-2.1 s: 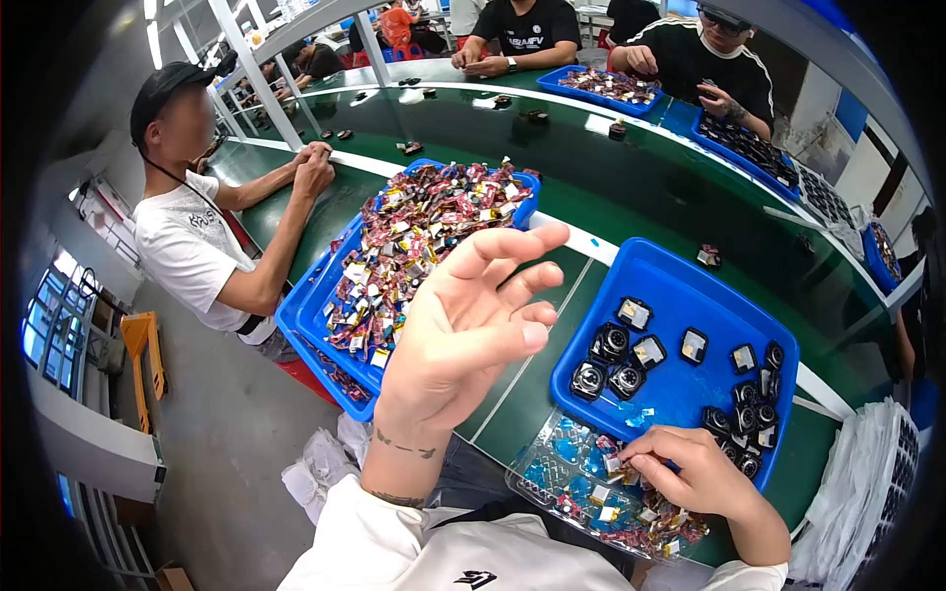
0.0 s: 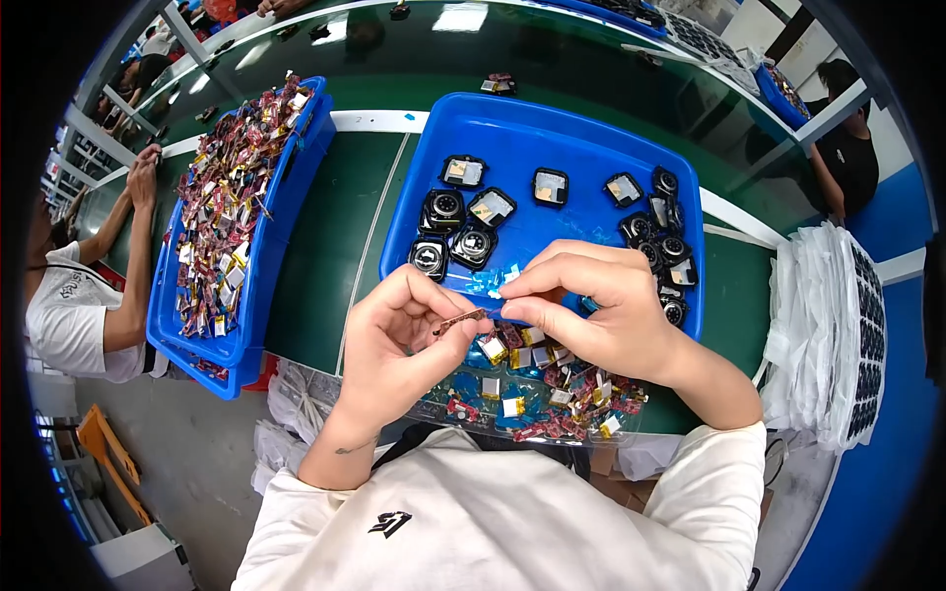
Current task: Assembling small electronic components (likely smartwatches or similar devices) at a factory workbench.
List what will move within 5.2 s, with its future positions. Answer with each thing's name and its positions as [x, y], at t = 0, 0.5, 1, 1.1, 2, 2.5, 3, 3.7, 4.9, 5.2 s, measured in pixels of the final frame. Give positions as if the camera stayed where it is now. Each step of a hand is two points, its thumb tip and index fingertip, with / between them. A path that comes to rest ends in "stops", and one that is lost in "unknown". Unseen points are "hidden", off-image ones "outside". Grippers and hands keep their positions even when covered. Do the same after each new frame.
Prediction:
red circuit board with battery: [461, 319] [463, 338] [451, 339] [439, 331] [432, 337] [404, 301] [404, 279] [415, 279] [429, 288] [428, 286]
black smartwatch case: hidden hidden hidden hidden hidden hidden hidden [666, 190] [491, 266] [483, 266]
left hand: [472, 320]/[456, 311] [493, 347]/[490, 338] [491, 347]/[490, 342] [481, 339]/[481, 335] [452, 352]/[454, 350] [423, 300]/[428, 307] [399, 279]/[407, 286] [413, 284]/[419, 289] [466, 277]/[470, 272] [464, 274]/[468, 268]
right hand: [519, 308]/[517, 292] [518, 334]/[525, 337] [510, 327]/[518, 338] [512, 323]/[513, 328] [526, 339]/[525, 335] [575, 318]/[571, 280] [682, 313]/[663, 237] [655, 184]/[656, 165] [491, 272]/[481, 231] [486, 281]/[480, 244]

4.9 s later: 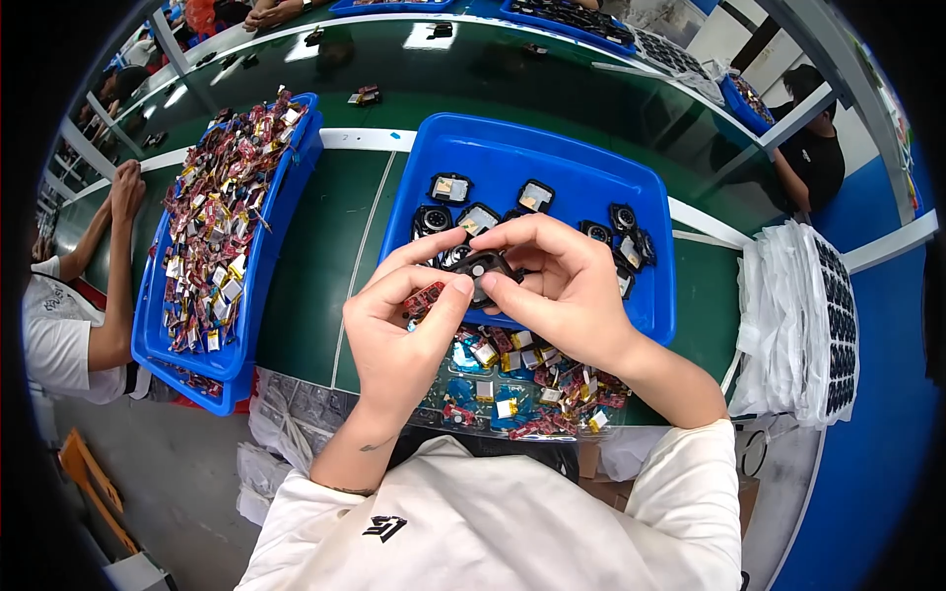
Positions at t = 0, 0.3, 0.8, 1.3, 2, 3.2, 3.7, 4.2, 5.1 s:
red circuit board with battery: [424, 298] [421, 295] [467, 290] [485, 292] [527, 100] [438, 111] stops
black smartwatch case: [485, 275] [476, 275] [496, 270] [500, 283] [521, 95] [466, 112] stops
left hand: [464, 285]/[467, 280] [461, 282]/[465, 277] [460, 299]/[461, 287] [474, 289]/[462, 277] [520, 92]/[496, 91] [537, 316]/[543, 309] [547, 303]/[539, 294] [533, 293]/[537, 282] [533, 243]/[509, 282]
right hand: [487, 279]/[477, 242] [483, 287]/[476, 254] [497, 269]/[508, 250] [495, 292]/[513, 269] [606, 276]/[608, 271] [575, 320]/[581, 313] [579, 310]/[583, 299] [854, 80]/[865, 77] [518, 398]/[511, 373]

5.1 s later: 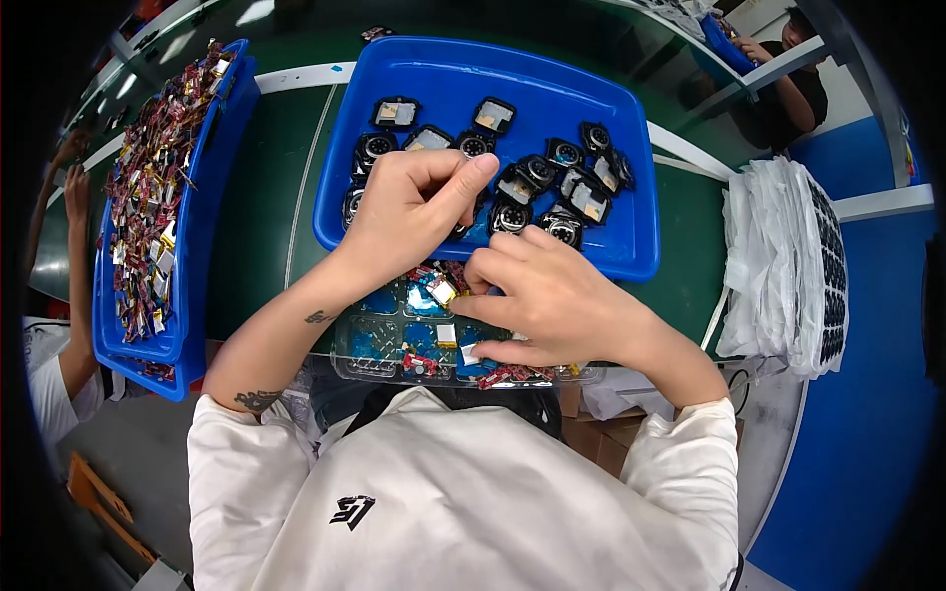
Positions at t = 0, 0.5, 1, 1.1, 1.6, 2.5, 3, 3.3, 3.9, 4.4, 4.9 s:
red circuit board with battery: hidden [532, 200] [505, 203] [508, 201] [511, 209] [501, 220] [487, 211] [480, 217] [451, 187] [469, 217] [463, 223]
black smartwatch case: [535, 171] [535, 171] [535, 171] [535, 171] [535, 171] [535, 171] [535, 171] [535, 171] [549, 164] [522, 220] [517, 223]
left hand: [493, 159]/[468, 208] [511, 190]/[511, 196] [501, 215]/[505, 190] [501, 211]/[503, 191] [489, 198]/[494, 187] [498, 233]/[510, 198] [501, 221]/[502, 209] [507, 232]/[506, 225] [491, 191]/[494, 187] [498, 221]/[496, 216] [494, 224]/[488, 219]
right hand: [488, 342]/[478, 313] [534, 212]/[551, 204] [524, 211]/[527, 185] [522, 215]/[520, 193] [527, 211]/[515, 190] [543, 195]/[528, 172] [547, 204]/[545, 208] [555, 200]/[547, 201] [563, 168]/[558, 148] [527, 213]/[520, 184] [511, 243]/[496, 192]

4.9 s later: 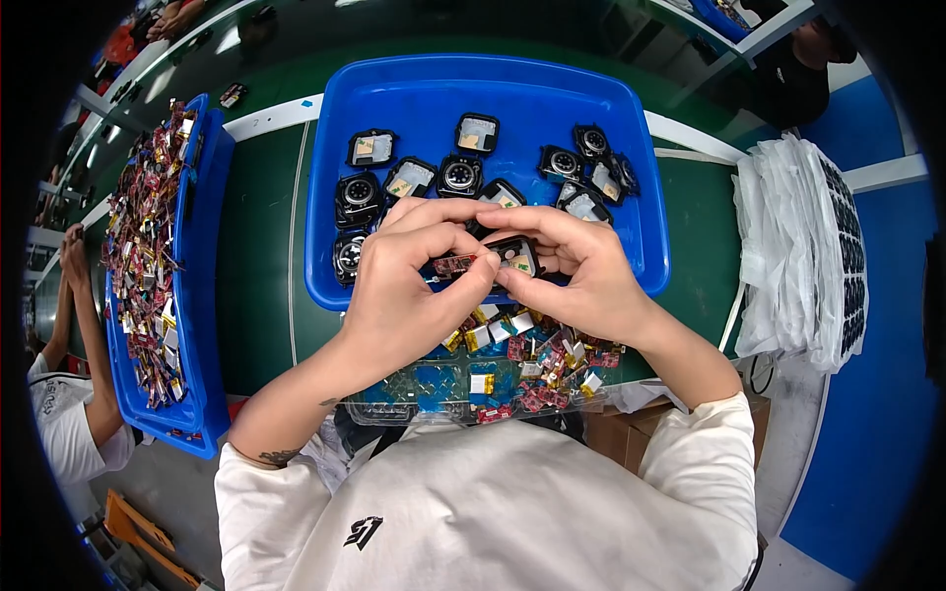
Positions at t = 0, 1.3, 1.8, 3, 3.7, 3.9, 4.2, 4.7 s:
red circuit board with battery: [454, 266] [502, 254] [517, 258] [524, 256] [381, 22] [377, 44] [353, 50] [244, 91]
black smartwatch case: [511, 257] [533, 240] [537, 245] [532, 243] [375, 13] [370, 41] [359, 60] [359, 60]
left hand: [487, 263]/[480, 257] [488, 261]/[481, 254] [496, 260]/[493, 262] [494, 254]/[484, 240] [372, 24]/[354, 29] [361, 35]/[341, 39] [355, 25]/[334, 30] [438, 350]/[437, 290]
right hand: [508, 277]/[486, 225] [534, 229]/[522, 205] [530, 243]/[523, 223] [521, 251]/[516, 223] [513, 251]/[510, 226] [497, 313]/[497, 301] [489, 343]/[494, 322] [496, 352]/[501, 329]

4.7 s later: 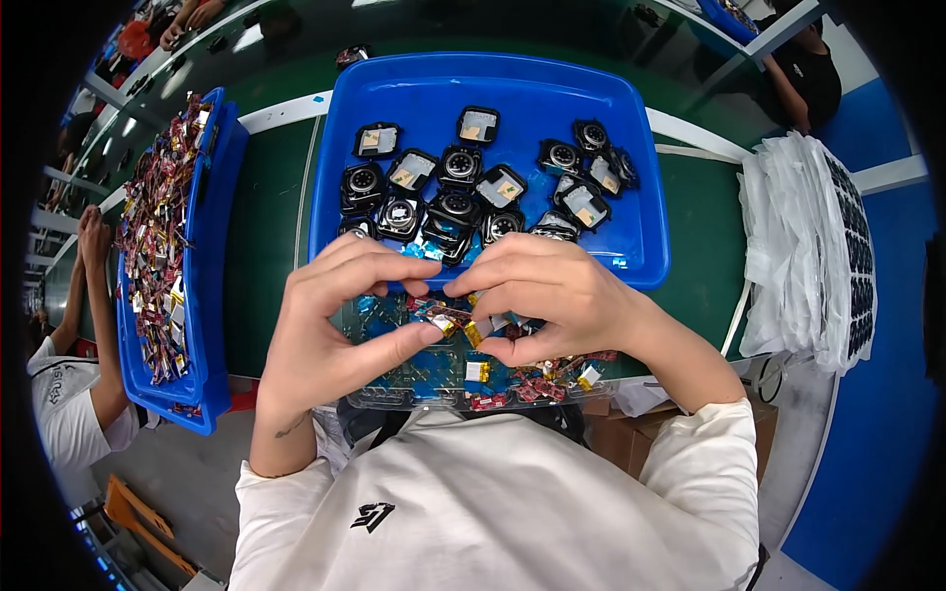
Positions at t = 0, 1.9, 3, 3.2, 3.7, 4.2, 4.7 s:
red circuit board with battery: [476, 328] [479, 315] [482, 357] [425, 344] [430, 343] [444, 320] [440, 319]
black smartwatch case: [582, 204] [582, 204] [582, 204] [582, 204] [607, 193] [497, 292] [495, 291]
left hand: [431, 331]/[432, 271] [477, 332]/[466, 308] [484, 355]/[485, 345] [455, 345]/[454, 339] [464, 337]/[459, 331] [469, 300]/[468, 303] [467, 296]/[464, 301]
right hand: [491, 338]/[496, 314] [495, 317]/[509, 301] [494, 310]/[507, 306] [528, 266]/[502, 249] [600, 201]/[614, 194] [506, 307]/[489, 265] [500, 301]/[488, 267]

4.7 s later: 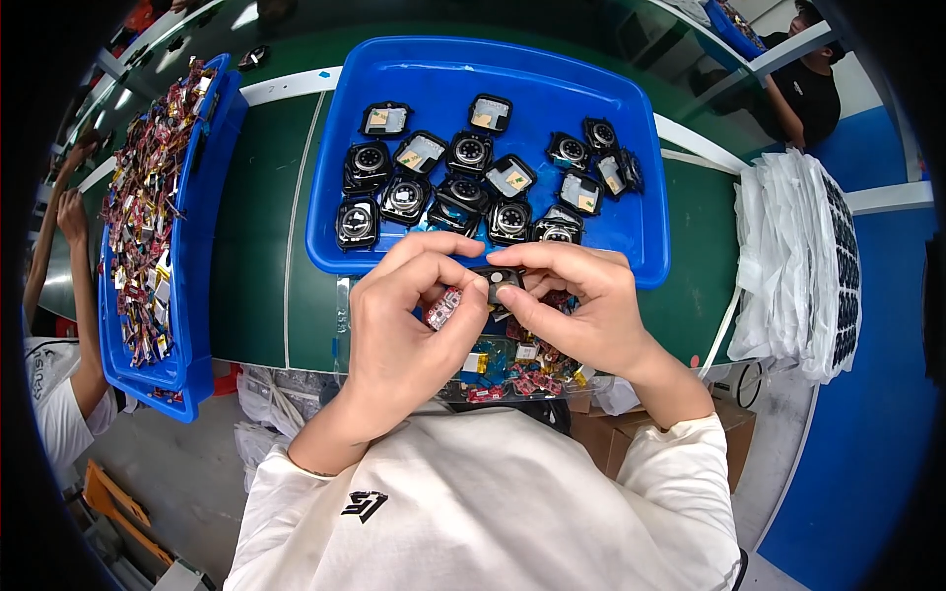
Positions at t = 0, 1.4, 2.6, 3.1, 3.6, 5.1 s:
red circuit board with battery: [442, 307] [513, 293] hidden [391, 14] stops
black smartwatch case: [501, 282] [530, 282] hidden [396, 15] stops
left hand: [471, 285]/[468, 291] [488, 291]/[486, 282] [488, 45]/[466, 37] [432, 342]/[446, 302] [491, 325]/[487, 306] [491, 324]/[492, 302]
right hand: [505, 292]/[496, 257] [520, 288]/[519, 263] [506, 335]/[497, 304] [501, 324]/[498, 290] [511, 318]/[510, 299] [513, 319]/[513, 297]

